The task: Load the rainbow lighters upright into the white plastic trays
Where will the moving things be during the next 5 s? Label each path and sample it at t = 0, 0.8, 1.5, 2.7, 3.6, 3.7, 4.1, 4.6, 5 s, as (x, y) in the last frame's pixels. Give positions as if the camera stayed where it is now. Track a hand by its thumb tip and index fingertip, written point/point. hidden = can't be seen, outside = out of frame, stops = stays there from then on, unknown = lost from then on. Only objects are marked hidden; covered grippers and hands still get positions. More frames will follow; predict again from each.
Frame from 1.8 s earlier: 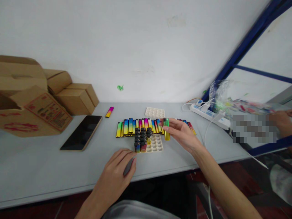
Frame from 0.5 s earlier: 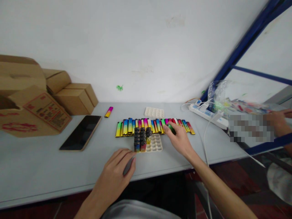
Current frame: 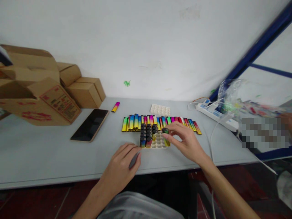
green and gold lighter: (166, 136) (157, 136) stops
blue and gold lighter: hidden hidden hidden (172, 128) (176, 128) (176, 129) (175, 126) (161, 143) (158, 140)
right hand: (164, 136)/(163, 132) (156, 139)/(157, 131) (165, 127)/(163, 118) (170, 126)/(170, 130) (168, 125)/(175, 134) (169, 126)/(175, 134) (168, 126)/(169, 129) (159, 145)/(157, 137) (158, 144)/(159, 134)

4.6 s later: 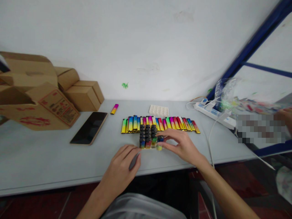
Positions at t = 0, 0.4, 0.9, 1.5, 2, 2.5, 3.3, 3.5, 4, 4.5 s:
silver and gold lighter: hidden hidden hidden hidden (155, 122) (169, 120) (173, 125) (175, 127) (175, 127) (175, 123)
right hand: (158, 146)/(156, 137) (157, 144)/(158, 135) (156, 146)/(156, 138) (162, 125)/(159, 120) (156, 132)/(150, 119) (169, 120)/(165, 119) (168, 123)/(173, 133) (167, 124)/(176, 137) (167, 126)/(175, 137) (168, 123)/(173, 130)

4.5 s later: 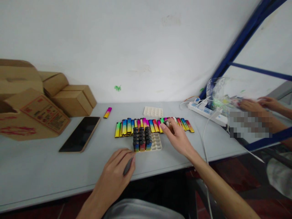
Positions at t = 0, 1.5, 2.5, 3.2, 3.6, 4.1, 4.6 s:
silver and gold lighter: (168, 125) (152, 132) stops
magenta and gold lighter: hidden hidden (157, 125) (165, 128) (167, 125) stops
right hand: (162, 125)/(167, 132) (152, 134)/(149, 131) (160, 134)/(154, 121) (162, 128)/(159, 125) (161, 123)/(166, 131) (162, 125)/(168, 134) (162, 125)/(169, 135)

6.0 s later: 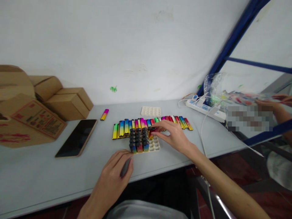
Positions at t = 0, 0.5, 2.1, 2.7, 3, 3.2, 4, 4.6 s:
left hand: (131, 161)/(135, 158) (131, 161)/(134, 157) (134, 124)/(133, 119) (139, 120)/(137, 117) (142, 115)/(137, 116) (141, 114)/(137, 118) (139, 115)/(136, 117) (135, 115)/(133, 118)
right hand: (153, 134)/(152, 128) (152, 135)/(150, 128) (171, 122)/(166, 118) (168, 122)/(161, 119) (167, 122)/(159, 117) (164, 123)/(157, 117) (175, 120)/(173, 116) (176, 119)/(176, 114)

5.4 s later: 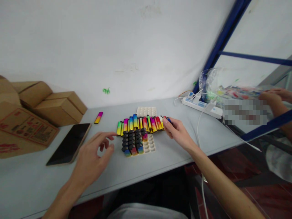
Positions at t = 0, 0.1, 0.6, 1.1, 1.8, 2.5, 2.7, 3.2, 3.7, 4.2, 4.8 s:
blue and gold lighter: (168, 121) (167, 121) (166, 120) (158, 127) (146, 139) (143, 142) stops
red and gold lighter: hidden hidden hidden hidden (168, 123) (168, 123) (168, 123) (168, 123) (174, 122) (160, 120) (160, 120)
left hand: (114, 143)/(117, 136) (121, 150)/(122, 138) (132, 154)/(125, 138) (132, 157)/(126, 142) stops
right hand: (162, 119)/(168, 130) (160, 119)/(166, 130) (157, 117)/(162, 126) unknown

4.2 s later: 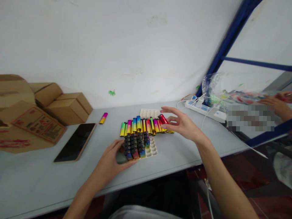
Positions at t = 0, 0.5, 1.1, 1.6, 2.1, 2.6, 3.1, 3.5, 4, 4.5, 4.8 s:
red and gold lighter: (164, 122) (164, 122) (169, 122) (167, 122) (157, 130) (150, 141) (148, 144) stops
red and gold lighter: (166, 124) (166, 124) (166, 124) (166, 124) (166, 124) (166, 124) (166, 124) (166, 124) (168, 126) (166, 122) (159, 124)
right hand: (164, 125)/(160, 110) (158, 121)/(164, 129) (162, 122)/(167, 129) (161, 121)/(167, 129) (154, 130)/(152, 132) (151, 144)/(152, 138) (147, 146)/(151, 139) (169, 125)/(168, 120) (169, 133)/(164, 119) (170, 121)/(166, 118) (162, 124)/(160, 121)

